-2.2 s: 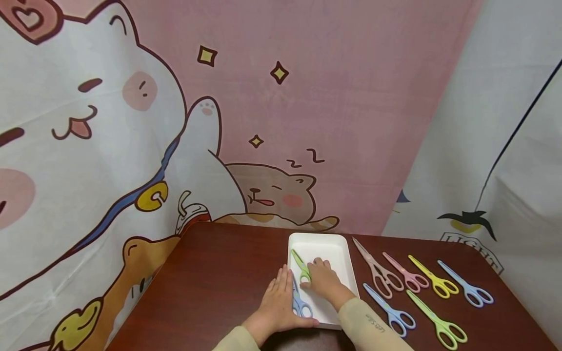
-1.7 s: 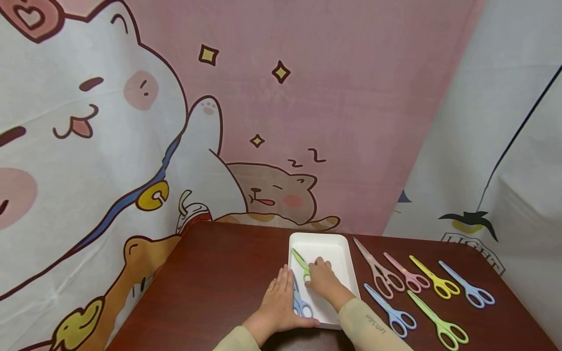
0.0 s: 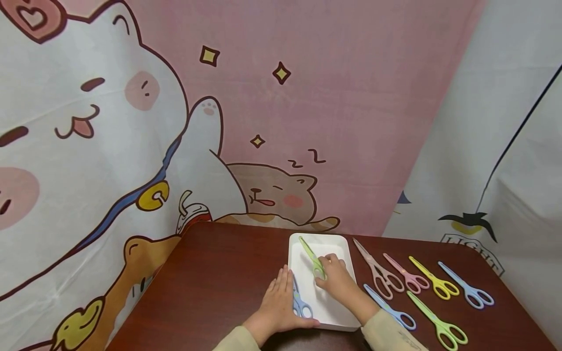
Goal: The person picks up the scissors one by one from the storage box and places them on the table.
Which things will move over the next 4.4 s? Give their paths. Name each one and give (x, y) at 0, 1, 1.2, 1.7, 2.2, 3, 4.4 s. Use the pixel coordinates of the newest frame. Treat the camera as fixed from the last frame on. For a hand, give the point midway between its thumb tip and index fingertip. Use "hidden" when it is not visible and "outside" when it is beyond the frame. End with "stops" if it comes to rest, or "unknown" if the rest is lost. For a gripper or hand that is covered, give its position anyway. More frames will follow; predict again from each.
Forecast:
green scissors: (313, 259) (333, 258) (336, 258) (345, 260) (362, 261) (378, 265) (415, 278)
right hand: (323, 271) (340, 269) (344, 269) (354, 272) (372, 275) (390, 281) (426, 294)

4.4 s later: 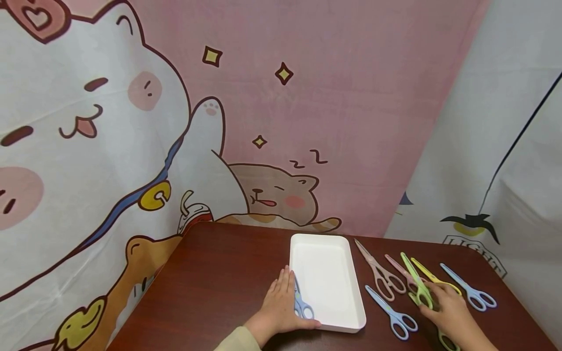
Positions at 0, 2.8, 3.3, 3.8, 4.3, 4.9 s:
green scissors: (417, 280) hidden hidden hidden (478, 327) (478, 327)

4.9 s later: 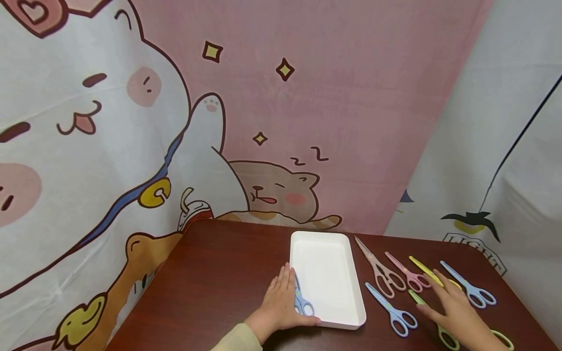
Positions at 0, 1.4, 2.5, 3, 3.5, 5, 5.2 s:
light blue scissors: (300, 295) (300, 295) (300, 295) (304, 294) (305, 291) (317, 273) (320, 272)
right hand: (428, 291) (347, 278) (312, 292) (317, 287) (310, 297) (327, 284) (329, 282)

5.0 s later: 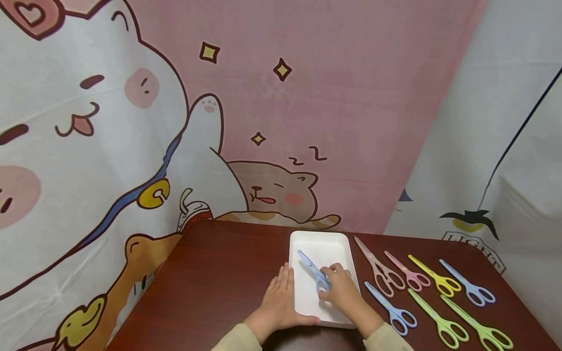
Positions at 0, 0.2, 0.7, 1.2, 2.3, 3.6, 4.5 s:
light blue scissors: (316, 273) (319, 272) (324, 268) (333, 266) (358, 264) (413, 274) (444, 285)
right hand: (327, 284) (329, 282) (334, 280) (342, 277) (369, 275) (425, 289) (455, 303)

